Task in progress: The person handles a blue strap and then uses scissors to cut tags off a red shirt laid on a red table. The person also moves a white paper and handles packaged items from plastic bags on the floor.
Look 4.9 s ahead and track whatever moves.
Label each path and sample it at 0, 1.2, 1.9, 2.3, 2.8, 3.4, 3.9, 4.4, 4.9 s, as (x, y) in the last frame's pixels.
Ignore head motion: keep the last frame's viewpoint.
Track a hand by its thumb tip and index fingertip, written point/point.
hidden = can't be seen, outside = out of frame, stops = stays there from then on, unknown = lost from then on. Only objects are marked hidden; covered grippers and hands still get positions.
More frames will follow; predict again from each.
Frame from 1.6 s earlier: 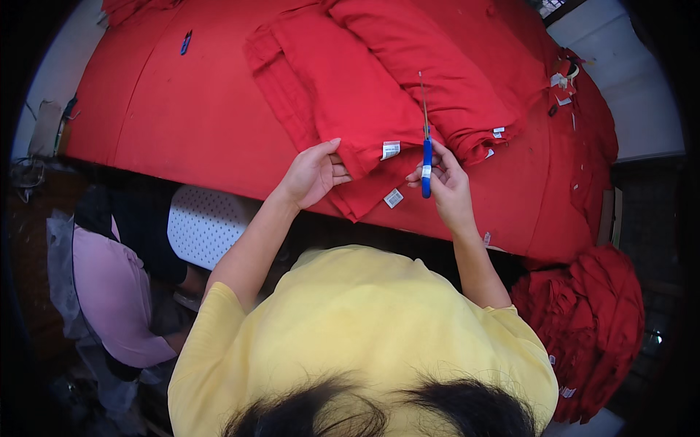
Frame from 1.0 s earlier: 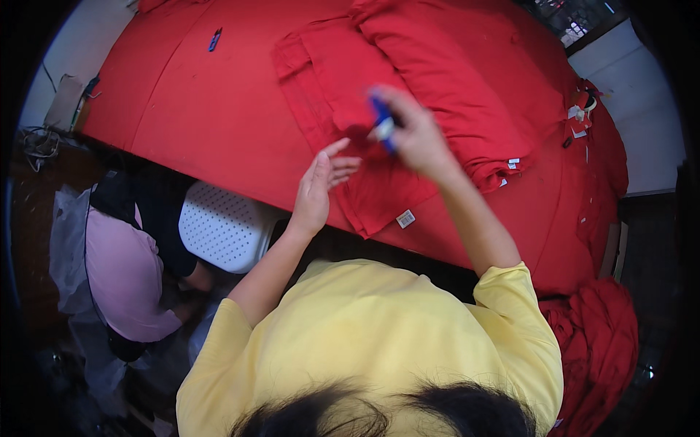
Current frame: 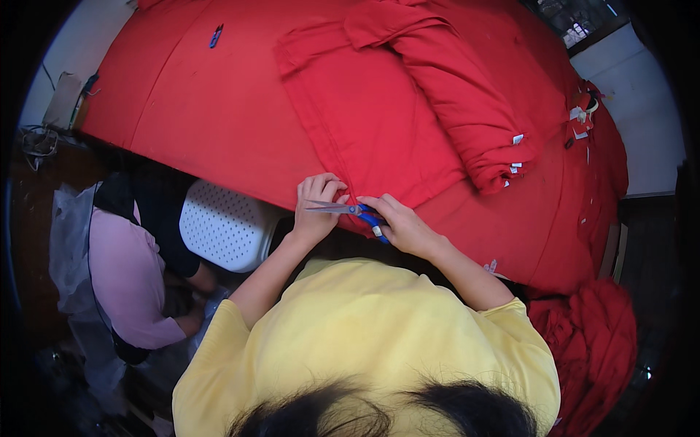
blue-handled scissors: (359, 212) (380, 222) (546, 149) (550, 205) (560, 219) stops
stack of red shirts: (410, 115) (402, 123) (464, 98) (474, 104) (468, 89) (471, 77) (457, 102) (447, 109) (488, 29)
left hand: (345, 198)/(341, 188) (358, 224)/(353, 228) (347, 194)/(347, 186) (383, 201)/(380, 177) (422, 37)/(417, 24) outside (305, 160)/(355, 166) (415, 216)/(407, 201) unknown
right hand: (377, 229)/(363, 199) (385, 243)/(386, 199) (536, 153)/(544, 149) (550, 212)/(554, 209) (504, 124)/(521, 126) (504, 138)/(514, 127) (372, 249)/(365, 233) (547, 145)/(543, 151) (626, 69)/(617, 53)

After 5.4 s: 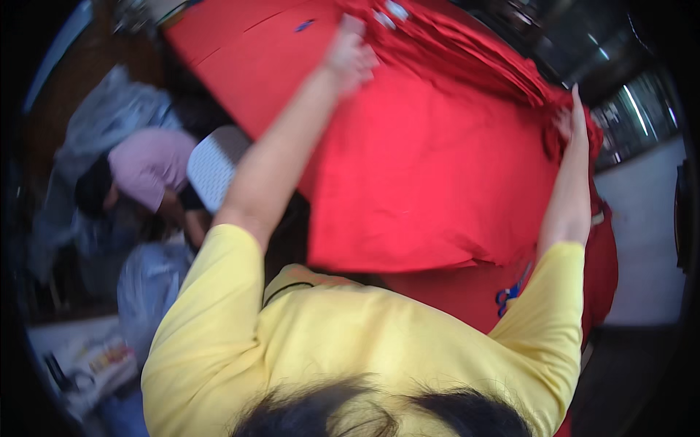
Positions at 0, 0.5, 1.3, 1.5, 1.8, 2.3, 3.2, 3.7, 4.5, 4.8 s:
stack of red shirts: (437, 153) (424, 136) stops
left hand: (355, 24)/(371, 42) (371, 228)/(368, 192) (337, 236)/(354, 216) (338, 234)/(354, 214) (337, 233)/(354, 214) (337, 232)/(353, 214) (337, 231)/(352, 215) (317, 221)/(320, 219) (167, 363)/(215, 327) (146, 329)/(158, 301)
right hand: (574, 85)/(559, 101) (420, 166)/(433, 147) (378, 159)/(387, 135) unknown

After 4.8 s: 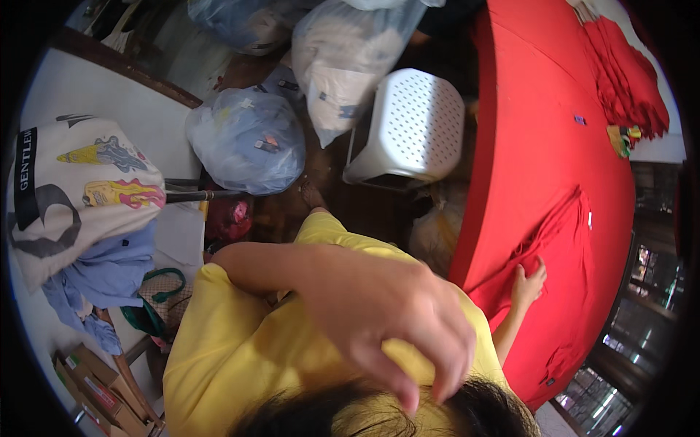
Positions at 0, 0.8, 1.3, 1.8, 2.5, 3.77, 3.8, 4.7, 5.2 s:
packaged beige garment: hidden (289, 54) (289, 54) (297, 60) (296, 60) (283, 56) (282, 53) outside outside
left hand: (393, 422)/(432, 398) (249, 132)/(239, 136) (254, 106)/(249, 102) (258, 120)/(250, 109) (249, 140)/(239, 130) (261, 145)/(254, 138) (263, 144)/(255, 136) outside outside
right hand: (523, 266)/(542, 256) (320, 108)/(318, 101) (286, 72)/(289, 75) (307, 54)/(319, 51) (302, 58)/(323, 49) (292, 53)/(293, 46) (291, 51)/(293, 44) (339, 13)/(339, 0) outside

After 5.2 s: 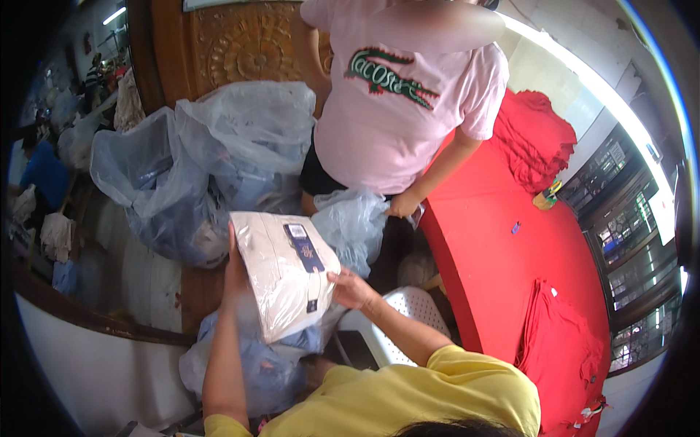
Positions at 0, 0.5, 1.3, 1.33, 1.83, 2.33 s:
packaged beige garment: (284, 271) (288, 309) (319, 334) (316, 332) (311, 223) (291, 195)
packaged light blue garment: hidden hidden (304, 346) (303, 348) (245, 348) (160, 306)
left hand: (253, 251)/(237, 226) (282, 320)/(274, 312) (300, 350)/(292, 345) (300, 352)/(293, 347) (218, 347)/(226, 349) (141, 304)/(141, 302)
right hand: (330, 272)/(314, 264) (313, 302)/(308, 304) (351, 341)/(348, 337) (349, 337)/(347, 333) (332, 230)/(335, 219) (305, 209)/(312, 194)

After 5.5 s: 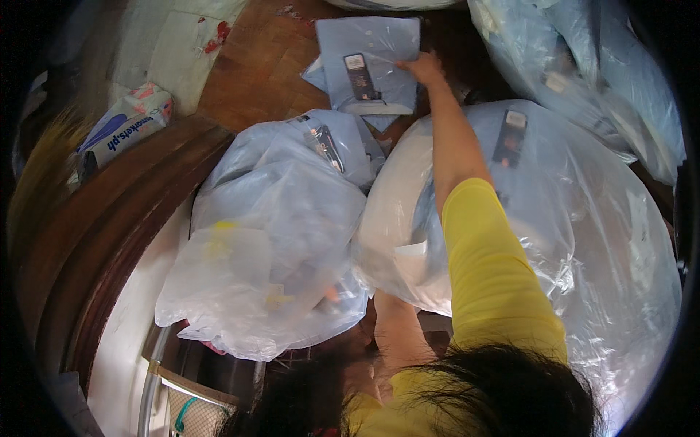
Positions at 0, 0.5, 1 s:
packaged light blue garment: (369, 66) (373, 72) (403, 123)
right hand: (398, 65)/(416, 54) (392, 86)/(407, 76) (450, 211)/(463, 152)

